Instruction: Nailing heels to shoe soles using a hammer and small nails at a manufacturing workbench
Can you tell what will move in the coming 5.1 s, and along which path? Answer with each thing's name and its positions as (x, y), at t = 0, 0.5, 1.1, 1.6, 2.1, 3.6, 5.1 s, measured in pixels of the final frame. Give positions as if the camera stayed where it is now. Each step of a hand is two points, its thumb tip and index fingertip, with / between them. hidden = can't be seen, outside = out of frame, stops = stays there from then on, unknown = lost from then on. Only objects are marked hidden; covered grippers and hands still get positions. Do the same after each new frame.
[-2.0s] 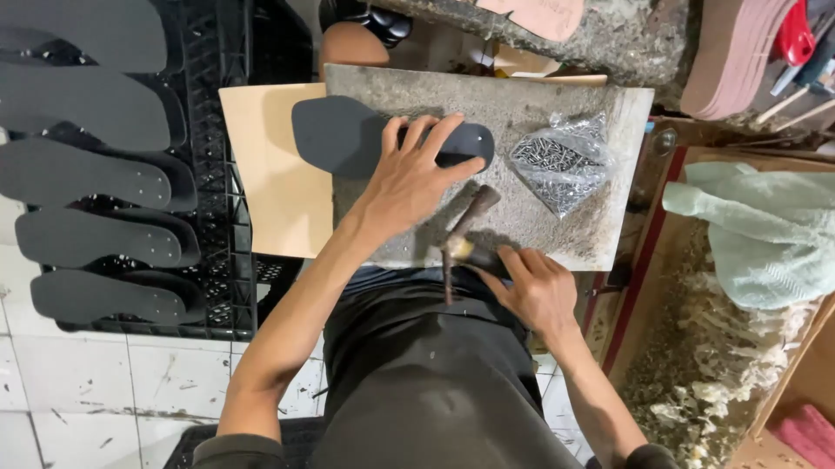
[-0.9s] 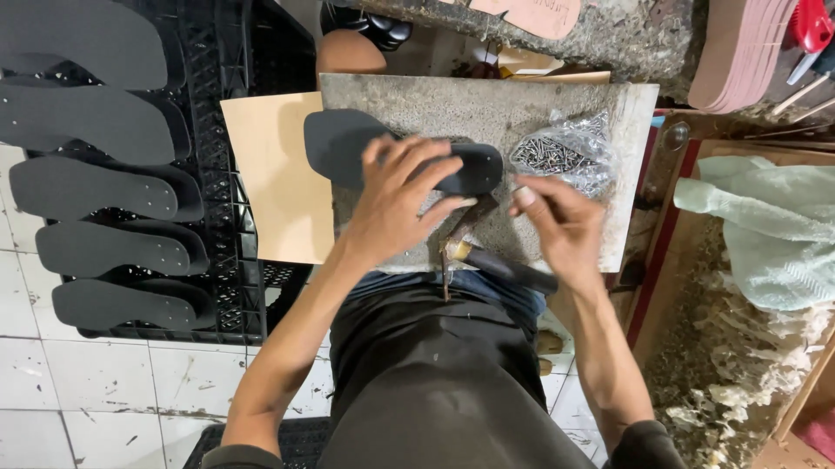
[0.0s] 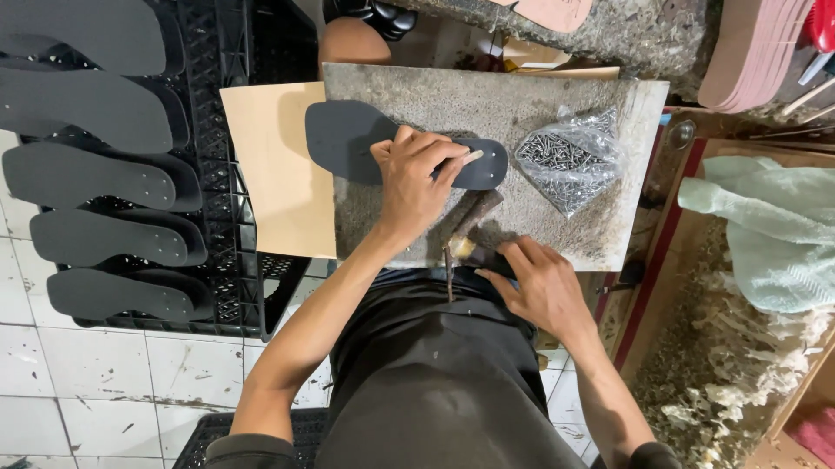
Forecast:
cobbler's hammer with black handle: (475, 253) (532, 217) (539, 216) (571, 233) (605, 295) (475, 256) (475, 252)
small metal nail: (475, 155) (472, 158) (463, 153) (458, 156) (458, 156) hidden hidden
left hand: (465, 145)/(468, 153) (465, 154)/(465, 161) (461, 148)/(455, 160) (437, 193)/(430, 131) (433, 188)/(432, 141) (436, 171)/(464, 144) (472, 159)/(463, 158)
right hand: (489, 272)/(502, 254) (523, 248)/(525, 210) (514, 247)/(525, 234) (545, 254)/(535, 243) (568, 304)/(564, 260) (540, 168)/(547, 153) (475, 273)/(496, 241)

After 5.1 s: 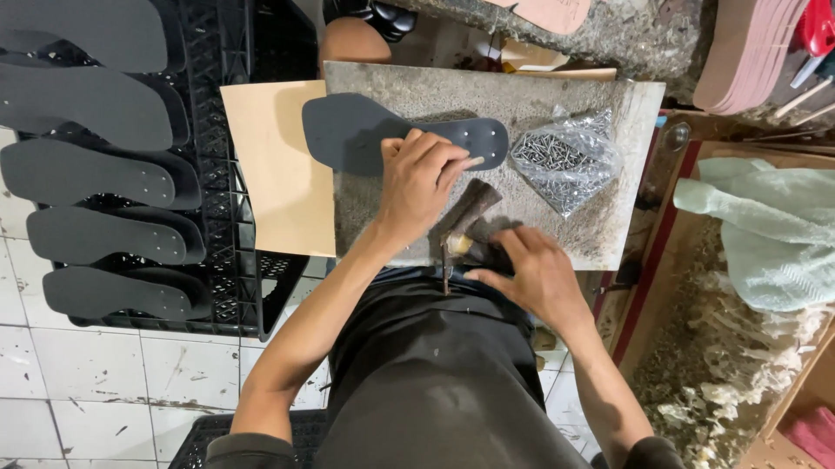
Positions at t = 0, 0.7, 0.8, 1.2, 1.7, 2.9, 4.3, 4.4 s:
black heeled shoe sole: (397, 137) (395, 139) (396, 138) (396, 140) (399, 140) (394, 148) (81, 180) (81, 179)
cobbler's hammer with black handle: (475, 250) (534, 213) (542, 218) (529, 209) (639, 273) (489, 238) (498, 235) (498, 235)
left hand: (473, 157)/(464, 156) (464, 162)/(464, 167) (461, 161)/(460, 168) (462, 165)/(460, 169) (432, 181)/(436, 124) (430, 175)/(433, 121) (65, 199)/(55, 199) (68, 197)/(59, 197)
right hand: (475, 272)/(495, 240) (515, 250)/(528, 214) (515, 250)/(532, 207) (504, 236)/(514, 210) (585, 289)/(585, 247) (495, 263)/(508, 241) (118, 207)/(112, 174) (119, 207)/(111, 178)

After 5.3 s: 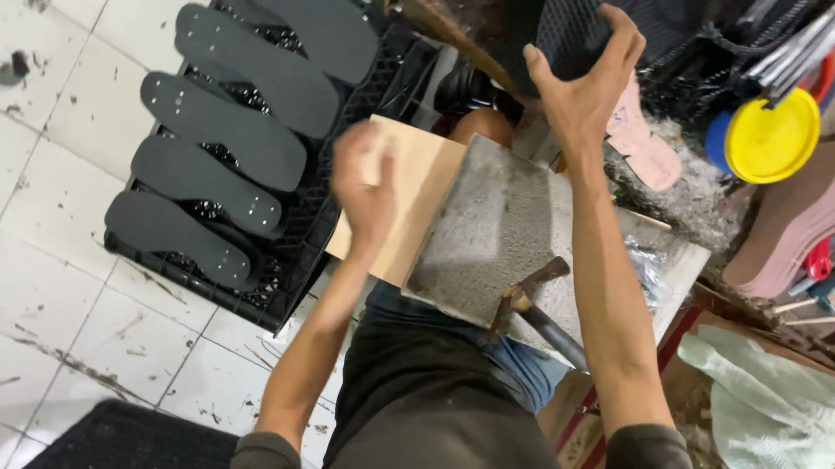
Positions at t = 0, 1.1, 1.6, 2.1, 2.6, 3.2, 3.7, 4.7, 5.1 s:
black heeled shoe sole: (574, 33) (612, 303) (631, 313) (606, 304) (591, 319) (571, 318) (616, 265) (559, 227) (559, 227)
left hand: (385, 146)/(380, 130) (638, 286)/(628, 256) (646, 325)/(647, 276) (629, 298)/(622, 250) (629, 293)/(610, 273) (597, 286)/(583, 268) (623, 274)/(635, 260) (627, 313)/(632, 293) (631, 319)/(626, 316)
right hand: (536, 48)/(600, 14) outside outside (666, 327)/(680, 311) (624, 295)/(629, 264) (607, 290)/(612, 259) (636, 278)/(643, 270) (618, 302)/(618, 288) (605, 300)/(599, 290)

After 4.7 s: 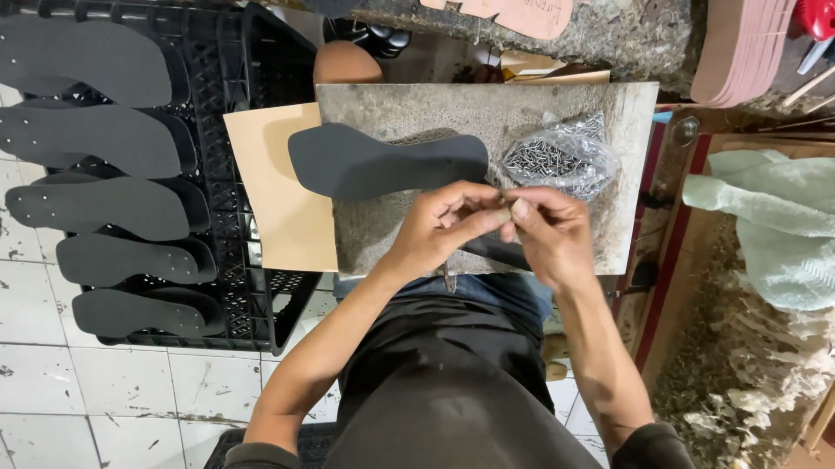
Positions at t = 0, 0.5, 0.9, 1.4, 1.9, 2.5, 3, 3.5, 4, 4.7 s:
cobbler's hammer with black handle: (480, 245) (480, 245) (480, 245) (475, 246) (516, 251) (542, 208) (537, 181) (558, 211) (553, 212) (590, 288)
small metal nail: (506, 205) (495, 215) (488, 213) (481, 165) (478, 147) (472, 149) (470, 148) (474, 147) (463, 145) (463, 145)
left hand: (503, 223)/(507, 196) (505, 229)/(503, 227) (503, 228)/(495, 214) (476, 164)/(472, 167) (474, 147)/(467, 154) (467, 145)/(467, 154) (461, 146)/(464, 154) (466, 149)/(465, 155) (455, 196)/(445, 138) (446, 195)/(447, 146)
right hand: (517, 205)/(512, 188) (502, 208)/(498, 198) (497, 205)/(490, 221) (475, 241)/(486, 224) (505, 270)/(516, 252) (511, 228)/(511, 211) (521, 215)/(523, 221) (525, 235)/(519, 206) (528, 238)/(515, 242) (497, 258)/(483, 194)

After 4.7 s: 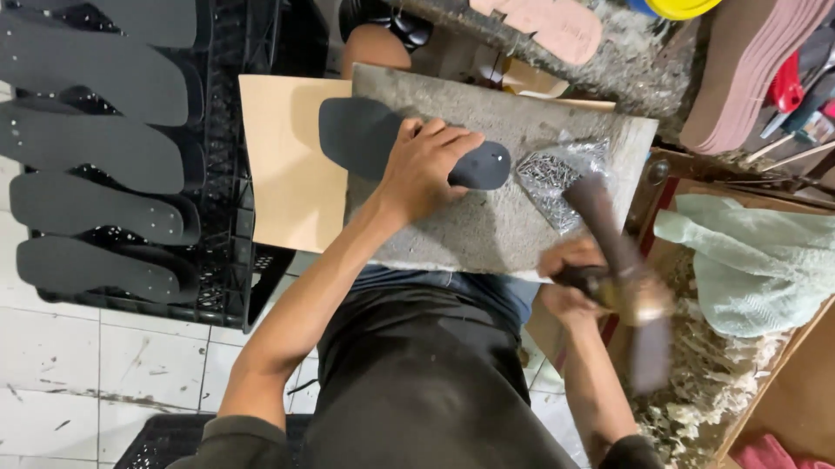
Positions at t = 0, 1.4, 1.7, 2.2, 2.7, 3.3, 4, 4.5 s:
cobbler's hammer with black handle: (624, 284) (490, 245) (490, 245) (490, 245) (490, 245) (532, 240) (562, 237) (563, 224)
black heeled shoe sole: (410, 146) (415, 133) (417, 134) (425, 132) (424, 130) (422, 128) (413, 130) (409, 131)
small metal nail: hidden hidden (550, 172) (528, 199) (500, 168) (505, 161) (498, 163) (499, 166)
left hand: (469, 191)/(479, 144) (476, 172)/(495, 148) (489, 179)/(500, 146) (523, 208)/(528, 191) (496, 167)/(498, 171) (499, 158)/(497, 163) (492, 160)/(492, 171) (474, 180)/(483, 138)
right hand: (535, 250)/(521, 191) (543, 175)/(552, 167) (556, 176)/(556, 174) (523, 208)/(536, 183) (488, 238)/(511, 212) (514, 259)/(530, 243) (527, 260)/(517, 252) (553, 256)/(548, 235)

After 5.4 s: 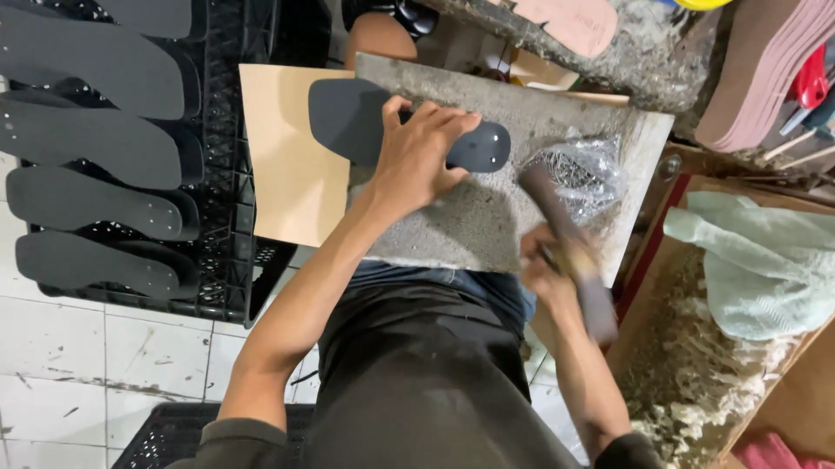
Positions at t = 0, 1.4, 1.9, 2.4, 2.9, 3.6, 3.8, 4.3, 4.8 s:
cobbler's hammer with black handle: (569, 253) (487, 255) (487, 255) (487, 255) (487, 255) (539, 216) (549, 215) (528, 195) (546, 201)
black heeled shoe sole: (406, 130) (411, 140) (425, 165) (432, 150) (427, 148) (420, 146) stops
small metal nail: hidden hidden (565, 175) (522, 215) (494, 158) (488, 150) (489, 147) (483, 152) hidden
left hand: (460, 178)/(474, 124) (447, 177)/(472, 143) (458, 178)/(464, 194) (512, 223)/(519, 198) (492, 159)/(487, 158) (490, 145)/(487, 147) (485, 145)/(483, 149) (483, 149)/(478, 155) (448, 188)/(462, 143)
right hand: (513, 237)/(517, 218) (552, 176)/(562, 171) (569, 178)/(572, 169) (535, 208)/(544, 186) (483, 249)/(495, 226) (524, 249)/(521, 239) (521, 239)/(537, 215) (512, 226)/(518, 203) (534, 242)/(523, 232)

